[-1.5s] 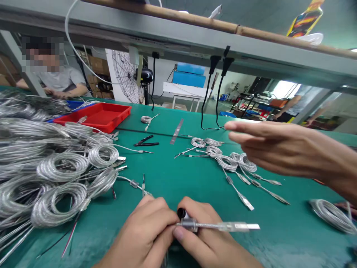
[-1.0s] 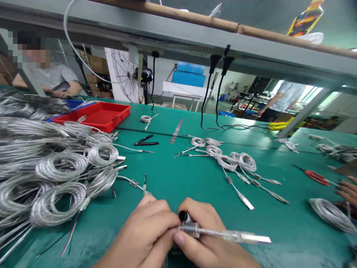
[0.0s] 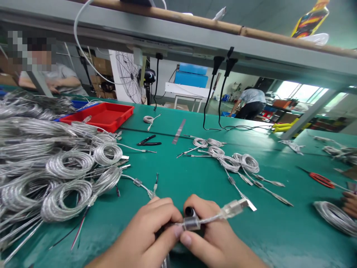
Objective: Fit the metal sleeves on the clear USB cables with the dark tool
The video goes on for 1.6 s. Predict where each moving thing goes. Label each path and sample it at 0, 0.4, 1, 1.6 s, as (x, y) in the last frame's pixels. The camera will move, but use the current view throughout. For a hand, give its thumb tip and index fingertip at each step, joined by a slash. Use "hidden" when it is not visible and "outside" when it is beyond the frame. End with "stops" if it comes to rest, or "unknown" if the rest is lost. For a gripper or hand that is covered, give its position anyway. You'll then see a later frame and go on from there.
black marker-like tool: (190, 212) (194, 214) (187, 223) (190, 220)
coiled clear USB cable: (191, 223) (190, 224) (193, 237) (196, 230)
left hand: (182, 223)/(178, 242) (179, 222)/(179, 239) (193, 236)/(174, 250) (197, 238)/(178, 243)
right hand: (179, 233)/(188, 229) (188, 228)/(192, 229) (177, 249)/(190, 239) (179, 236)/(192, 238)

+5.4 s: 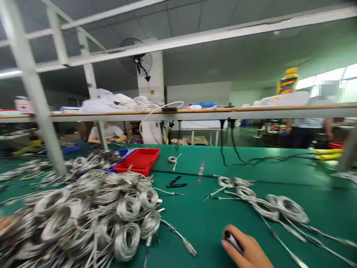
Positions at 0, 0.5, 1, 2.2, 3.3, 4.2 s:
black marker-like tool: hidden hidden (244, 236) hidden (239, 250) (227, 259)
coiled clear USB cable: (264, 209) (273, 216) (255, 225) (236, 259) (230, 261) outside

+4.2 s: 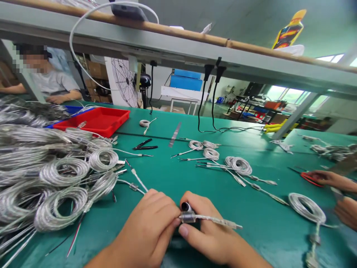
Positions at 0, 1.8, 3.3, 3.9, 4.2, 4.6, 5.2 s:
black marker-like tool: (185, 207) (190, 209) (190, 207) (187, 212) (187, 212) (188, 212) (197, 209)
coiled clear USB cable: (188, 217) (192, 220) (182, 217) (189, 223) (189, 222) (189, 224) (183, 212)
left hand: (175, 215)/(178, 228) (185, 211)/(182, 221) (177, 213)/(179, 225) (174, 216)/(178, 231) (175, 218)/(179, 234) (178, 215)/(176, 234) (173, 209)/(177, 217)
right hand: (177, 224)/(183, 219) (236, 204)/(230, 193) (179, 213)/(191, 221) (170, 227)/(188, 225) (173, 225)/(189, 226) (173, 227)/(185, 222) (180, 210)/(182, 205)

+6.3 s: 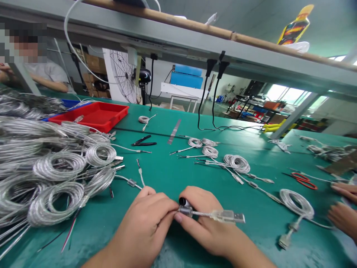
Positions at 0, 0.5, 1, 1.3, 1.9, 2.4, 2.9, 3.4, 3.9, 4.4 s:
black marker-like tool: (184, 202) (187, 204) (191, 208) (192, 211) (197, 197) (200, 218) (196, 217) (192, 221) (195, 229) (205, 231)
coiled clear USB cable: (185, 211) (186, 212) (188, 216) (189, 217) (184, 203) (189, 206) (195, 230) (196, 234) (199, 241) (196, 237)
left hand: (173, 207)/(180, 218) (172, 208)/(180, 220) (172, 209)/(180, 224) (172, 209)/(178, 227) (171, 200)/(179, 197) (174, 209)/(181, 219) (175, 218)/(177, 239) (177, 221)/(177, 243) (180, 230)/(176, 248) (182, 227)/(177, 243)
right hand: (174, 211)/(182, 214) (174, 210)/(186, 216) (173, 212)/(189, 220) (176, 210)/(191, 219) (180, 196)/(186, 206) (193, 190)/(193, 201) (181, 240)/(189, 227) (182, 237)/(194, 234) (186, 246)/(197, 240) (183, 244)/(203, 240)

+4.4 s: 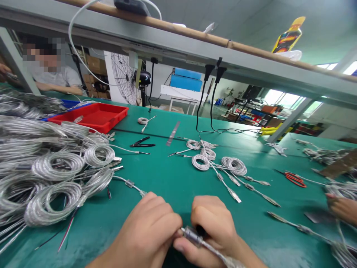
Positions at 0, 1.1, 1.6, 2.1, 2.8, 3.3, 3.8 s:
black marker-like tool: (200, 230) (189, 207) (193, 203) (191, 201) (186, 198) (182, 203) (184, 207)
coiled clear USB cable: (191, 236) (188, 222) (182, 210) (180, 209) (179, 204) (184, 211) (187, 218)
left hand: (177, 226)/(173, 243) (169, 216)/(178, 226) (172, 207)/(173, 223) (171, 210)/(177, 214) (173, 203)/(171, 221) (171, 210)/(178, 222) (177, 214)/(179, 233)
right hand: (178, 242)/(199, 239) (188, 212)/(176, 209) (181, 209)/(189, 217) (183, 194)/(188, 216) (172, 211)/(177, 206) (172, 216)/(179, 215) (174, 215)/(182, 221)

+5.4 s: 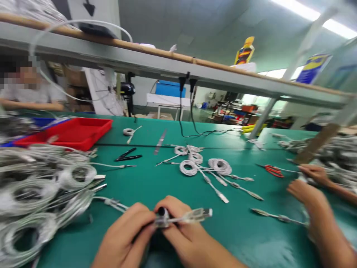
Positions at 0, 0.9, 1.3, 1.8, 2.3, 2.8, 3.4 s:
black marker-like tool: (162, 212) (167, 217) (164, 218) (164, 219) (172, 223) (168, 229) (160, 214)
coiled clear USB cable: (162, 222) (167, 227) (164, 228) (166, 227) (165, 231) (160, 220) (158, 225)
left hand: (150, 225)/(155, 231) (150, 226)/(159, 237) (149, 229)/(157, 241) (154, 230)/(161, 235) (150, 230)/(158, 242) (152, 222)/(151, 239) (154, 221)/(146, 240)
right hand: (158, 223)/(152, 223) (153, 226)/(169, 230) (150, 232)/(166, 233) (150, 231)/(170, 233) (146, 234)/(175, 232) (154, 236)/(158, 225) (153, 233)/(155, 221)

